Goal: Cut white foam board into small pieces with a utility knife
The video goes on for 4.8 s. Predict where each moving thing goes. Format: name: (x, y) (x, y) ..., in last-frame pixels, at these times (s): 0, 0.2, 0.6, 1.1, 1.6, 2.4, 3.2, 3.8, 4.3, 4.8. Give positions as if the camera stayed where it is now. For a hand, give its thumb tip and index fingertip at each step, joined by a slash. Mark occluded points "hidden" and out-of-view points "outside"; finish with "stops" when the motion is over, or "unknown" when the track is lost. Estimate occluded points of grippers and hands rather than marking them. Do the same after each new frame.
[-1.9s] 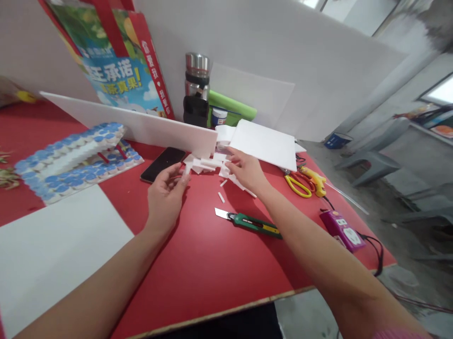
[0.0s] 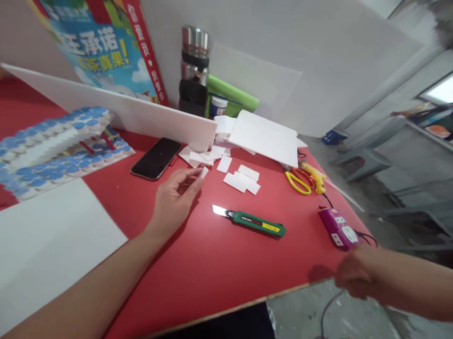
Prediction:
small white foam rectangle: (203, 173) (204, 175) (204, 177) (214, 187) (216, 191) (221, 197) (197, 182) (204, 185) (192, 178) (198, 176)
small white foam rectangle: (251, 186) (251, 186) (243, 186) (229, 191) (220, 194) (225, 198) (204, 187) (209, 188) (230, 164) (223, 161)
small white foam rectangle: (234, 183) (234, 183) (234, 183) hidden hidden hidden hidden hidden hidden (247, 187)
left hand: (206, 179)/(202, 172) (208, 180)/(203, 173) (209, 189)/(203, 176) (217, 195)/(212, 180) (219, 200)/(215, 184) (220, 203)/(228, 185) (200, 177)/(200, 183) (218, 193)/(212, 182) (209, 181)/(203, 178) (210, 185)/(202, 175)

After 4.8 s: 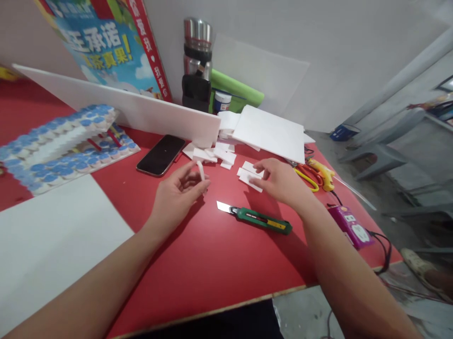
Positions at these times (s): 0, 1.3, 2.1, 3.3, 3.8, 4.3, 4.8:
small white foam rectangle: (201, 170) (216, 185) (209, 174) (213, 176) (210, 180) (217, 179) (220, 182)
small white foam rectangle: (251, 183) (220, 183) (242, 176) (215, 172) (212, 177) (220, 179) (222, 180)
left hand: (213, 180)/(205, 170) (223, 194)/(222, 183) (219, 190)/(215, 173) (208, 190)/(211, 184) (208, 184)/(216, 184) (212, 183)/(213, 179) (214, 185)/(216, 173)
right hand: (251, 177)/(250, 170) (217, 197)/(209, 171) (237, 162)/(227, 170) (218, 182)/(216, 184) (220, 189)/(204, 167) (220, 180)/(213, 167) (221, 180)/(220, 176)

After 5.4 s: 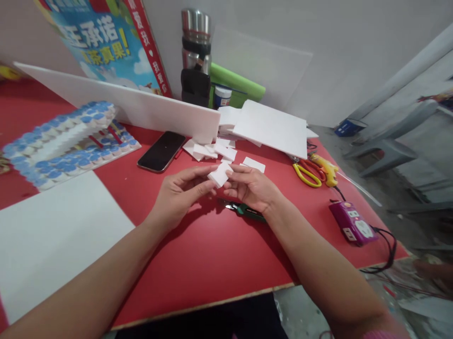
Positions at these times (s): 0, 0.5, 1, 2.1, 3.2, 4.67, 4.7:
green utility knife: (248, 212) (248, 212) (248, 212) (248, 212) (248, 212) (248, 196) (248, 196)
small white foam rectangle: (219, 175) (216, 177) (218, 174) (212, 192) (216, 188) stops
small white foam rectangle: (222, 174) (218, 178) (220, 175) (214, 193) (218, 189) stops
left hand: (215, 182)/(215, 169) (211, 180)/(210, 171) (219, 187)/(215, 167) (208, 191)/(205, 190) (213, 193)/(212, 194) (218, 193)/(215, 198) (218, 193)/(215, 199)
right hand: (221, 173)/(221, 169) (219, 175)/(215, 170) (220, 173)/(219, 168) (223, 184)/(219, 174) (236, 186)/(235, 175) (242, 194)/(241, 200) (242, 194)/(240, 198)

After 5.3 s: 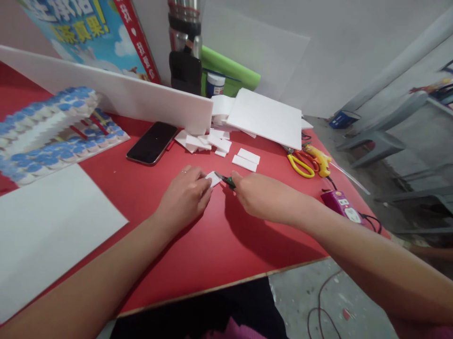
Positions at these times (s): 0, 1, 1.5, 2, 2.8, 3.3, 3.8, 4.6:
green utility knife: (244, 190) (265, 195) (266, 196) (268, 197) (268, 197) (268, 197) hidden hidden
small white foam rectangle: (211, 180) (201, 171) (201, 173) (190, 162) (194, 153) (199, 158) (211, 172) (212, 176)
small white foam rectangle: (213, 181) (202, 173) (202, 175) (192, 164) stops
small white foam rectangle: (248, 156) (248, 156) (248, 156) (248, 156) (249, 150) (215, 170) (215, 170) (215, 175)
thin white foam offcut: hidden (212, 170) (221, 174) hidden hidden hidden hidden hidden
left hand: (212, 185)/(209, 191) (199, 176)/(203, 164) (200, 177)/(204, 163) (188, 168)/(191, 153) (195, 163)/(194, 145) (202, 171)/(201, 153) (215, 181)/(215, 169) (220, 187)/(219, 182)
right hand: (243, 191)/(238, 191) (257, 195)/(260, 178) (227, 175)/(227, 179) (302, 247)/(317, 267) (258, 161)/(250, 150) (229, 175)/(215, 154) (215, 180)/(210, 165) (213, 186)/(209, 172)

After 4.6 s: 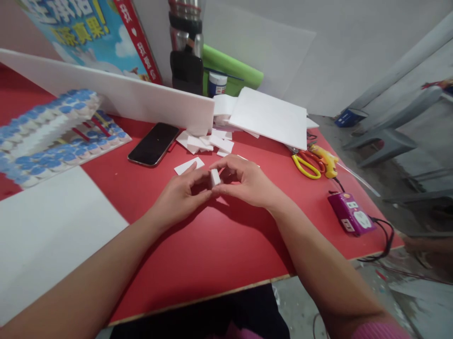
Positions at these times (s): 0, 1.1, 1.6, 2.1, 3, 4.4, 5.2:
small white foam rectangle: (214, 178) (221, 163) (215, 169) (217, 178) (213, 174) (210, 175) (217, 180)
small white foam rectangle: (217, 177) (223, 166) (217, 172) (218, 180) (213, 176) (212, 177) (217, 183)
left hand: (222, 190)/(221, 184) (209, 169)/(215, 178) (204, 176)/(210, 173) (211, 181)/(210, 184) (207, 178)/(209, 172) (204, 178)/(201, 173) (208, 173)/(206, 171)
right hand: (215, 189)/(210, 174) (232, 155)/(224, 149) (219, 174)/(220, 155) (203, 196)/(207, 174) (220, 172)/(222, 171) (223, 165)/(226, 174) (226, 180)/(228, 180)

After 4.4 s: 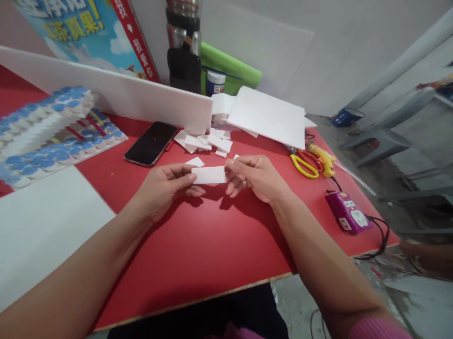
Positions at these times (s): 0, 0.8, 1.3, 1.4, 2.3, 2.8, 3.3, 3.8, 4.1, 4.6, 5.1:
green utility knife: hidden hidden hidden hidden hidden (266, 195) (261, 196) (254, 195) (254, 196) (259, 199) (267, 210)
small white foam rectangle: (209, 175) (215, 180) (213, 181) (215, 182) (221, 188) (218, 185) stops
small white foam rectangle: (210, 177) (216, 183) (214, 183) (216, 185) (222, 189) (220, 187) stops
left hand: (202, 178)/(199, 173) (206, 173)/(204, 171) (203, 176)/(200, 174) (203, 176)/(201, 176) (217, 194)/(217, 195) (219, 191)/(217, 195) (219, 189)/(219, 192) (218, 189)/(217, 196) stops
right hand: (222, 165)/(225, 174) (224, 180)/(227, 180) (224, 179)/(227, 178) (224, 181)/(229, 181) (228, 179)/(230, 182) (265, 196)/(264, 190) (253, 191)/(253, 195) (245, 192)/(248, 198) (248, 193)/(248, 199) (253, 195)/(254, 206) (264, 211)/(262, 216)

